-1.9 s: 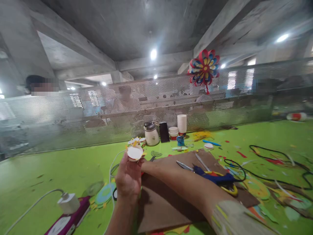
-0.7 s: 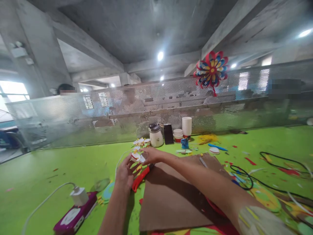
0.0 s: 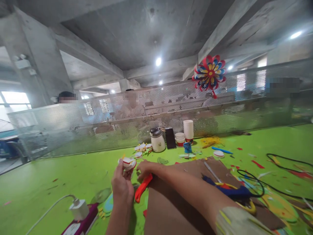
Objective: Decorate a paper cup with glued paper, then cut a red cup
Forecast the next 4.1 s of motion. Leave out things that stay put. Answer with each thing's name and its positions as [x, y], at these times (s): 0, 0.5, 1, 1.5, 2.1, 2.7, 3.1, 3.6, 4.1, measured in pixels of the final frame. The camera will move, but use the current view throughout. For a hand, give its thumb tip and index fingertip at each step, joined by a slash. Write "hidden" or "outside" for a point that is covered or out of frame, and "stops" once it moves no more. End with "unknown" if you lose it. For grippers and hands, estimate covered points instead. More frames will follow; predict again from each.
white paper disc with red rim and yellow bits: [127, 161] [123, 160] [123, 161] [125, 161] [146, 161] [167, 169] [165, 168] [164, 171] [167, 174]
patterned paper cup bottom with red band: [131, 164] [129, 164] [131, 164] [132, 164] [157, 164] [182, 178] stops
pointed yellow paper cutout: hidden hidden hidden [145, 179] [163, 156] [168, 169] [167, 170] [166, 172] [165, 176]
left hand: [123, 161]/[125, 160] [118, 161]/[122, 161] [118, 160]/[122, 161] [120, 160]/[123, 161] [141, 158]/[146, 154] [161, 165]/[170, 161] [160, 164]/[167, 160] [161, 163]/[170, 163] [169, 170]/[170, 171]
right hand: [137, 178]/[137, 174] [141, 178]/[142, 176] [143, 175]/[144, 174] [140, 172]/[140, 170] [163, 149]/[162, 147] [165, 159]/[163, 158] [164, 162]/[157, 156] [163, 164]/[157, 158] [164, 162]/[160, 158]

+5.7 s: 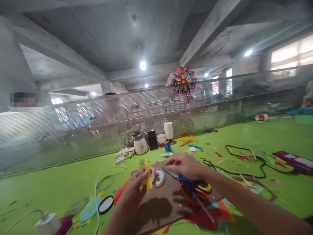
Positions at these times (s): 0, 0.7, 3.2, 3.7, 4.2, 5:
white paper disc with red rim and yellow bits: [150, 174] [161, 172] [157, 174] [159, 175] hidden hidden
patterned paper cup bottom with red band: [158, 178] [171, 174] hidden hidden [159, 150] [165, 171]
pointed yellow paper cutout: [148, 176] [159, 173] [155, 175] [157, 176] [159, 175] [162, 173]
left hand: [150, 171]/[152, 172] [161, 167]/[165, 170] [157, 171]/[159, 171] [160, 172]/[161, 172] unknown

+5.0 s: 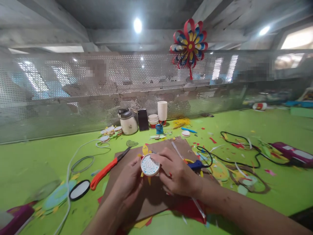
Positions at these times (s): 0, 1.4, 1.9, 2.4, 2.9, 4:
right hand: [160, 172]/[149, 158] [154, 173]/[153, 153] [154, 171]/[152, 151] [153, 170]/[152, 152] [154, 170]/[153, 151] [153, 171]/[151, 153]

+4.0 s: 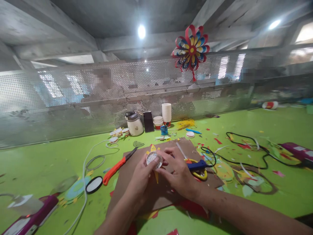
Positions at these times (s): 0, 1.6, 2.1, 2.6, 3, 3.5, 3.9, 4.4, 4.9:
patterned paper cup bottom with red band: [154, 161] [152, 165] [151, 166] [151, 167] [153, 167] [155, 167] [158, 161] stops
pointed yellow paper cutout: [155, 164] [152, 170] [151, 171] [150, 172] [151, 173] [155, 171] [158, 163] stops
left hand: [159, 157]/[161, 153] [159, 161]/[155, 160] [159, 161]/[155, 160] [159, 163]/[155, 161] [160, 165]/[156, 162] [162, 163]/[160, 161] [163, 159]/[163, 157] [164, 163]/[161, 155] [165, 160]/[161, 153]

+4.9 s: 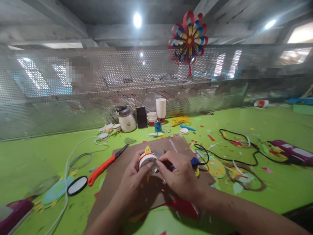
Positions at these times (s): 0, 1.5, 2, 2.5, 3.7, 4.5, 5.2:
patterned paper cup bottom with red band: [148, 163] [145, 166] [145, 167] [146, 167] [146, 170] [148, 172] [149, 173]
pointed yellow paper cutout: [148, 163] [144, 169] [144, 169] [144, 170] [146, 172] [147, 174] [147, 175]
left hand: [155, 161]/[152, 153] [151, 162]/[152, 161] [152, 162]/[151, 161] [151, 162]/[150, 162] [153, 167]/[153, 164] [154, 169]/[153, 165] [155, 172]/[153, 167]

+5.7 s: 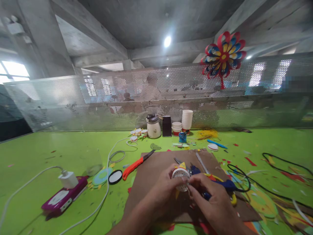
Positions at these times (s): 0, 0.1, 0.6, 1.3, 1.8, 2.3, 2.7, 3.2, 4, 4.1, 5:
patterned paper cup bottom with red band: [181, 179] [181, 179] [182, 180] [181, 179] [180, 176] [173, 170] [174, 165] [177, 165] [181, 168] stops
pointed yellow paper cutout: [180, 180] [180, 180] [180, 181] [180, 180] [178, 178] [173, 174] [174, 166] [177, 165] [180, 165] [180, 165] [180, 169]
left hand: [188, 180]/[185, 175] [188, 181]/[185, 175] [190, 181]/[186, 174] [189, 180]/[186, 174] [186, 173]/[184, 173] [180, 165]/[177, 166] [180, 160]/[178, 159] [183, 164]/[180, 157] [183, 167]/[185, 162] [183, 167]/[185, 162] [184, 169]/[186, 164]
right hand: [188, 187]/[187, 190] [187, 187]/[187, 190] [187, 187]/[187, 190] [189, 187]/[187, 190] [190, 183]/[189, 187] [190, 181]/[187, 183] [189, 164]/[187, 166] [186, 165]/[184, 166] [189, 168]/[187, 167] [189, 168]/[187, 167] [189, 171]/[188, 169]

